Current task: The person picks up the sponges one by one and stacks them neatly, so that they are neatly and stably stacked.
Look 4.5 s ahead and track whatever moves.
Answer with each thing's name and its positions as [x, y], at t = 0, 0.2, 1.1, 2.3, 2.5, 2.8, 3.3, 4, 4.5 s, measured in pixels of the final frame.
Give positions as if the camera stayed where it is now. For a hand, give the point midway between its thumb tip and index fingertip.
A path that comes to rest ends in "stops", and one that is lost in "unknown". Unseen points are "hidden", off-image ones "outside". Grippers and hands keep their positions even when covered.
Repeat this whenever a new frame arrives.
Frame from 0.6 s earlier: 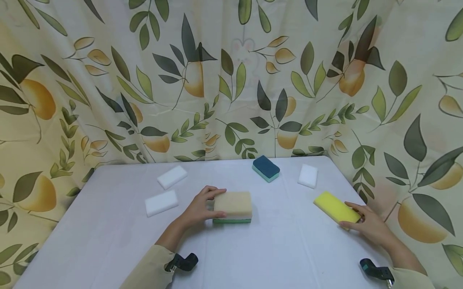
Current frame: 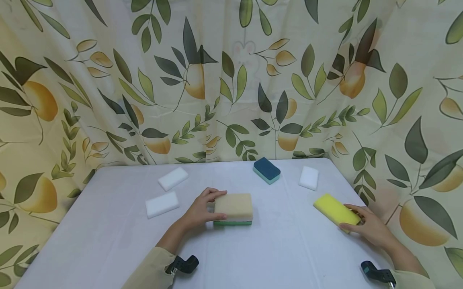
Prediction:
yellow sponge: [337, 211] [335, 211] [317, 202] [285, 191] [283, 190] [279, 188] [272, 187] [263, 189] [258, 190]
right hand: [350, 214] [348, 214] [330, 204] [298, 192] [296, 191] [292, 189] [285, 188] [277, 189] [271, 191]

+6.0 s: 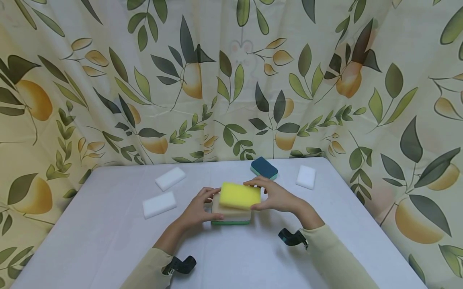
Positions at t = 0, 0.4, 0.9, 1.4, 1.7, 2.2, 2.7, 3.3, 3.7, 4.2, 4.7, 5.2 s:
yellow sponge: [240, 196] [239, 197] [235, 198] [233, 200] stops
right hand: [254, 195] [252, 196] [249, 196] stops

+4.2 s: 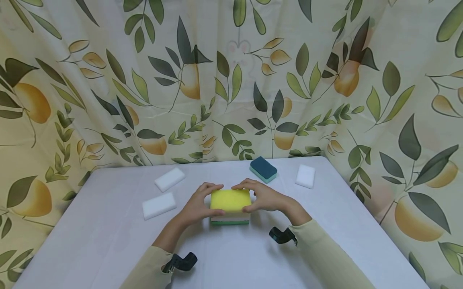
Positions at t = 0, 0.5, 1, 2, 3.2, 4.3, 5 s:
right hand: [244, 199] [244, 199] [245, 198] [267, 164] [276, 168] [275, 170] [273, 171]

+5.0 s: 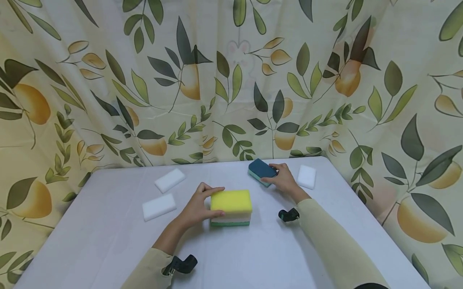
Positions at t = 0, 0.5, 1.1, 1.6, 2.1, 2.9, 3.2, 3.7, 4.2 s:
blue and teal scouring sponge: [263, 172] [259, 174] [255, 177] [252, 175] [252, 177] [248, 183] [245, 184] [239, 189] [234, 192]
right hand: [274, 171] [270, 174] [267, 177] [264, 176] [265, 178] [261, 183] [257, 184] [252, 188] [248, 191]

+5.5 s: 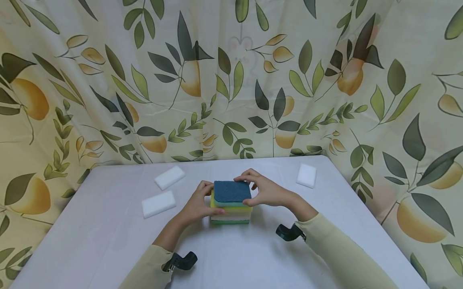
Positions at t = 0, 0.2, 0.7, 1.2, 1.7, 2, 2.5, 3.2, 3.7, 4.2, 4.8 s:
right hand: [245, 191] [245, 191] [245, 191] [245, 191] [245, 191] [246, 191] [254, 183] [302, 156] [321, 164] [319, 174] [316, 176]

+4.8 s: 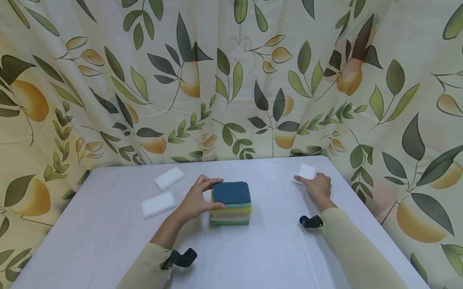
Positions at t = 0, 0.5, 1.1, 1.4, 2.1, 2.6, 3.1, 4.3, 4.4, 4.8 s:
white foam sponge: [306, 173] [305, 174] [305, 173] [304, 174] [299, 173] [293, 170] [287, 168] [268, 165] [266, 165] [258, 167]
right hand: [315, 177] [314, 178] [316, 178] [315, 178] [312, 177] [305, 173] [299, 171] [281, 167] [279, 167] [271, 169]

